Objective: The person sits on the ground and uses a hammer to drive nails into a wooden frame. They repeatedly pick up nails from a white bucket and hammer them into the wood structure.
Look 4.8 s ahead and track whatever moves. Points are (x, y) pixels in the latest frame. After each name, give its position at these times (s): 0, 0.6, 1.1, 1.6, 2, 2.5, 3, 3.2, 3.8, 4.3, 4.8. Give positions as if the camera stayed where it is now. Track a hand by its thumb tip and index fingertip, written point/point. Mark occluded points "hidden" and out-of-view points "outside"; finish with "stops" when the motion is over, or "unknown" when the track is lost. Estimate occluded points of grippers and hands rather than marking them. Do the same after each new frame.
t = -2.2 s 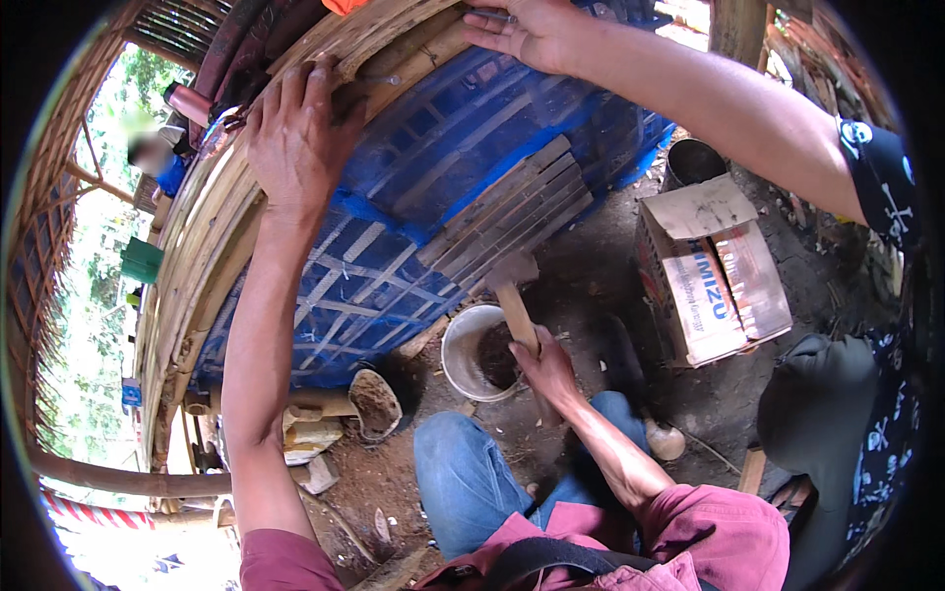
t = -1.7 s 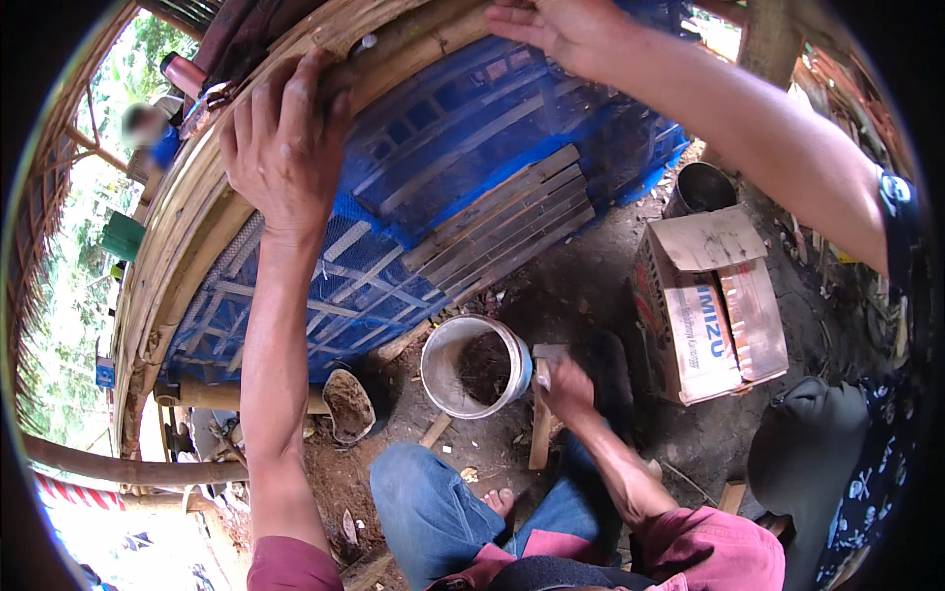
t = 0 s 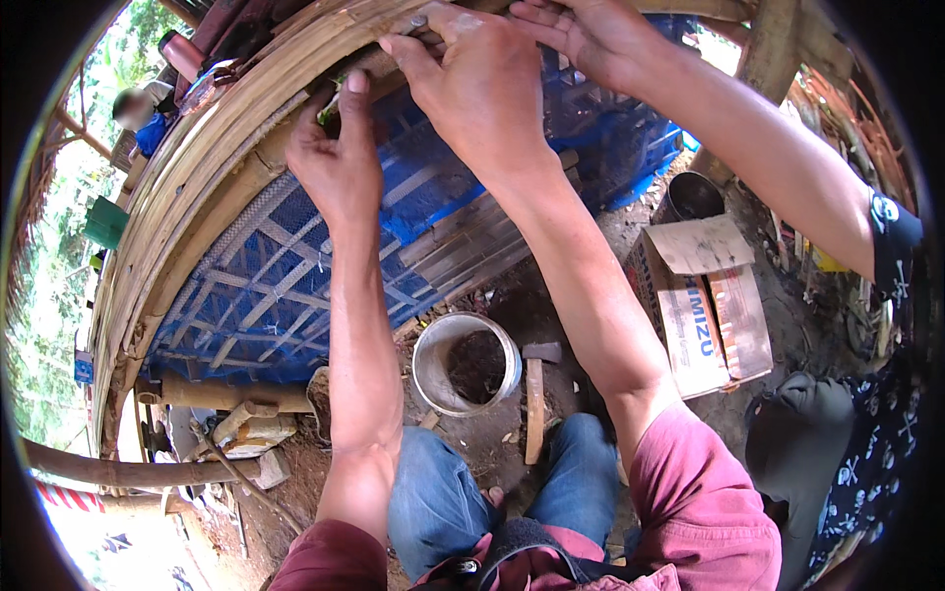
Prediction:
hatchet with wooden handle: (536, 393) (548, 395) (570, 363) (575, 233) (607, 78) (512, 94) (760, 78) (455, 95) hidden (433, 131) (489, 105)
short wooden stick with nails: (381, 59) (447, 52) (447, 48) (448, 47) (433, 61) (418, 73) (447, 48) (415, 71) (455, 46) (444, 56) (459, 48)
left hand: (358, 72)/(363, 85) (380, 80)/(387, 98) (380, 77)/(391, 94) (380, 85)/(372, 96) (376, 86)/(376, 105) (378, 85)/(371, 101) (382, 85)/(373, 101) (382, 85)/(370, 108) (386, 80)/(380, 114) (385, 87)/(375, 113) (394, 80)/(386, 108)
right hand: (400, 22)/(410, 23) (531, 407)/(552, 379) (554, 404)/(558, 365) (542, 274)/(559, 218) (497, 165)/(531, 103) (499, 158)/(522, 103) (558, 157)/(588, 114) (514, 158)/(538, 112) (535, 152)/(569, 112) (532, 150)/(558, 125) (534, 132)/(559, 114)

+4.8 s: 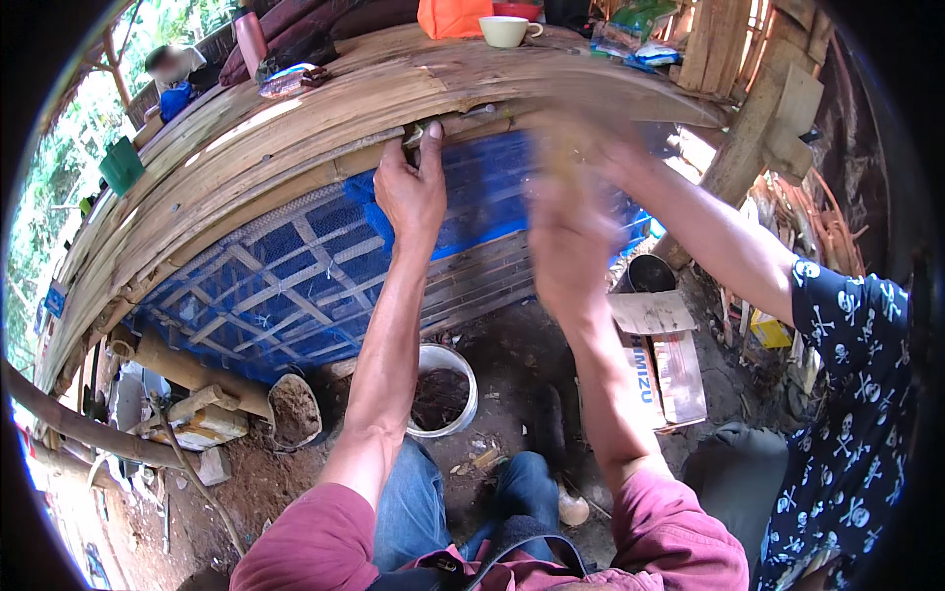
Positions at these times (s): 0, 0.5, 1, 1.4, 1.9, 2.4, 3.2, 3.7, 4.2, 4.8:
hatchet with wooden handle: (569, 160) (602, 177) (506, 160) (492, 164) (525, 207) (447, 216) (448, 215) (423, 232) (550, 193) (492, 152)
short wooden stick with nails: (487, 117) (480, 120) (460, 122) (445, 130) (493, 111) stops
left hand: (435, 127)/(417, 147) (426, 126)/(405, 147) (434, 130)/(405, 150) (430, 138)/(394, 148) (408, 154)/(409, 82) (410, 158)/(415, 88) (418, 147)/(417, 78) (389, 151)/(423, 79) (427, 139)/(414, 86) (428, 138)/(417, 84)
right hand: (532, 187)/(550, 178) (566, 203)/(568, 187) (510, 201)/(525, 195) (486, 201)/(503, 195) (509, 241)/(508, 227) (455, 199)/(436, 203) (456, 202)/(441, 198) (416, 211)/(399, 212) (501, 220)/(518, 207) (496, 203)/(515, 191)

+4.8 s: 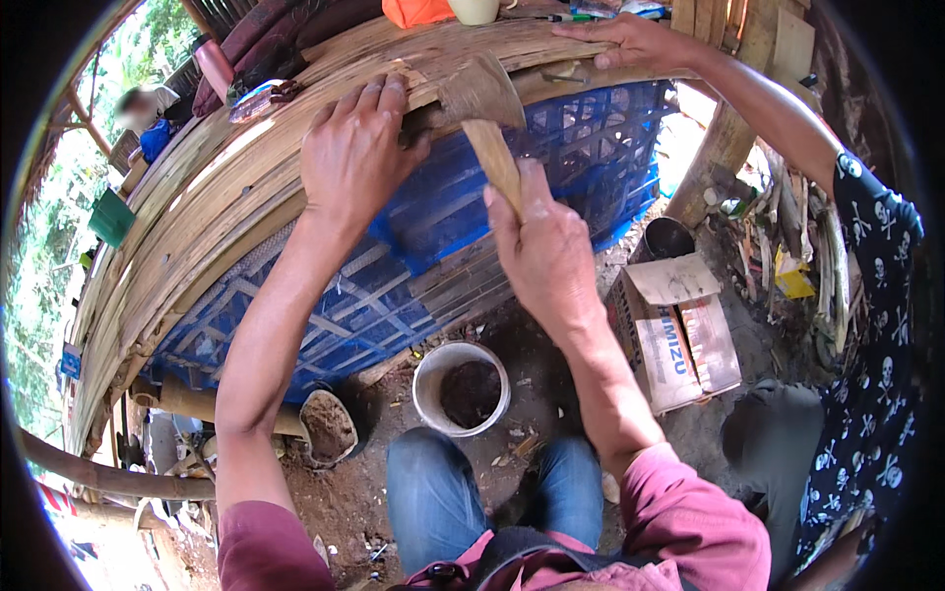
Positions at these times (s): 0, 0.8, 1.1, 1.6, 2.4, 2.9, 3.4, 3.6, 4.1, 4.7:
hatchet with wooden handle: (492, 145) (518, 129) (519, 140) (492, 164) (555, 181) (558, 198) (543, 197) (531, 192) (532, 176) (484, 165)
left hand: (420, 138)/(396, 82) (412, 140)/(389, 84) (411, 141)/(389, 84) (420, 140)/(402, 80) (424, 140)/(397, 87) (430, 131)/(405, 81) (414, 130)/(399, 75) (407, 125)/(402, 72) (408, 113)/(414, 76) (413, 112)/(416, 73)
right hand: (506, 200)/(524, 183) (512, 191)/(529, 174) (518, 195)/(533, 179) (506, 198)/(524, 189) (529, 218)/(538, 214) (548, 211)/(561, 199) (531, 222)/(543, 204) (513, 234)/(532, 204) (499, 216)/(516, 194) (481, 204)/(503, 176)

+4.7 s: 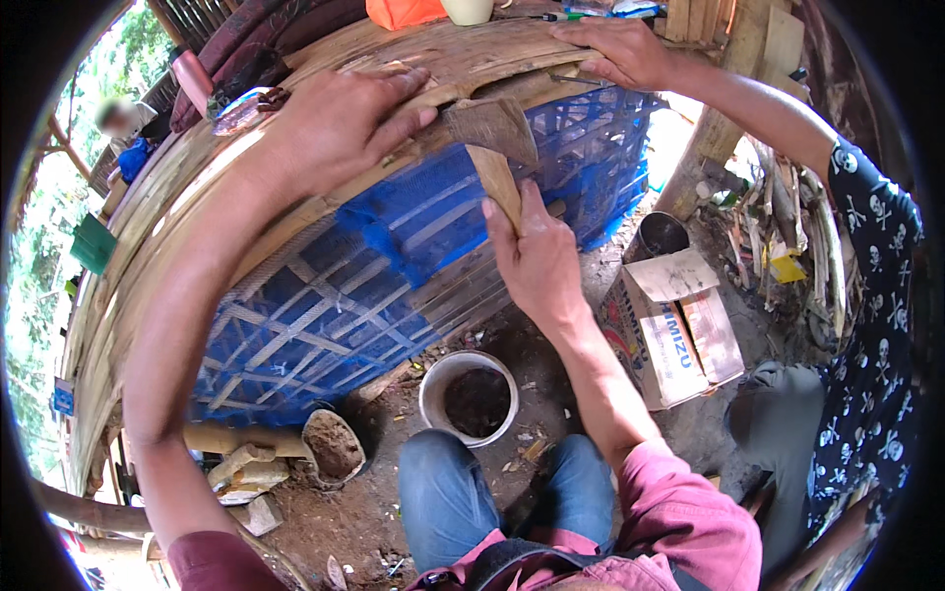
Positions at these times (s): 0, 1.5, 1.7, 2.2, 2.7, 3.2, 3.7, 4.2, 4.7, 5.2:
hatchet with wooden handle: (496, 171) (506, 188) (484, 186) (530, 203) (562, 261) (618, 202) (595, 130) (622, 142) (594, 131) (624, 201)
left hand: (421, 116)/(419, 74) (406, 115)/(409, 74) (406, 120)/(406, 80) (408, 124)/(405, 77) (502, 92)/(506, 52) (560, 86)/(562, 58) (534, 78)/(544, 36) (527, 72)/(535, 34) (531, 76)/(546, 35) (482, 70)/(458, 34)
right hand: (496, 213)/(516, 183) (500, 209)/(507, 204) (492, 210)/(500, 206) (472, 209)/(488, 203) (548, 282)/(547, 274) (598, 233)/(602, 213) (585, 165)/(602, 144) (595, 166)/(605, 154) (595, 170)/(599, 164) (610, 255)/(645, 202)

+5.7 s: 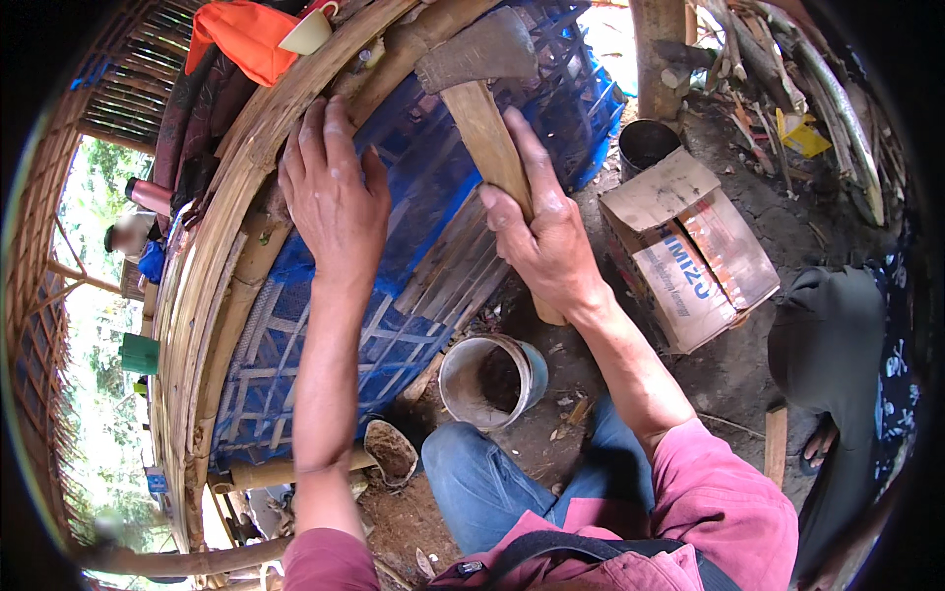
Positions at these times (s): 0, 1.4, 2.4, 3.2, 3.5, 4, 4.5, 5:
hatchet with wooden handle: (484, 130) (430, 75) (443, 117) (437, 163) (429, 156) (457, 133) (437, 111) (445, 95)
left hand: (364, 146)/(340, 97) (377, 99)/(334, 84) (351, 131)/(306, 71) (345, 118)/(316, 71) stops
right hand: (483, 196)/(502, 131) (389, 68)/(404, 41) (452, 187)/(479, 108) (425, 191)/(450, 123) (419, 180)/(450, 115) (446, 184)/(475, 108) (440, 180)/(467, 107) (456, 171)/(481, 87)

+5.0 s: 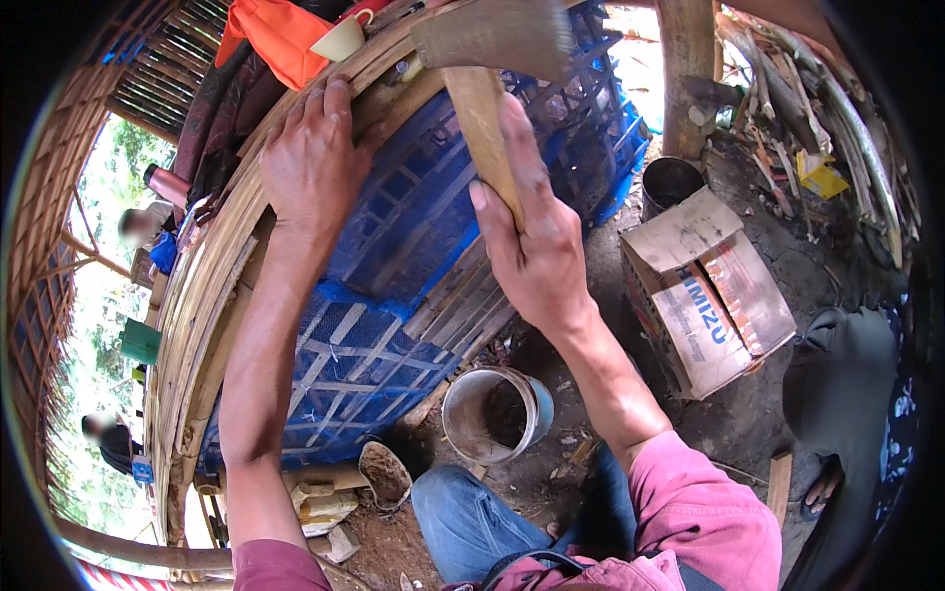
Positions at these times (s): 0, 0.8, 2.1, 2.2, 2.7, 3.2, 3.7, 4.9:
hatchet with wooden handle: (478, 111) (541, 99) (496, 94) (665, 92) (464, 112) (460, 123) (630, 111) (462, 140)
short wooden stick with nails: (375, 98) (381, 97) (379, 101) (379, 96) (380, 103) (386, 101) (390, 94) (337, 145)
left hand: (368, 127)/(340, 79) (371, 134)/(341, 80) (372, 135)/(338, 86) (378, 126)/(343, 76) (376, 130)/(341, 85) (377, 129)/(344, 85) (381, 124)/(347, 78) (265, 229)/(245, 178)
right hand: (483, 194)/(518, 105) (488, 188)/(540, 91) (495, 191)/(547, 85) (507, 180)/(569, 82) (483, 186)/(512, 86) (478, 184)/(504, 98) (488, 170)/(517, 81) (469, 189)/(501, 108)

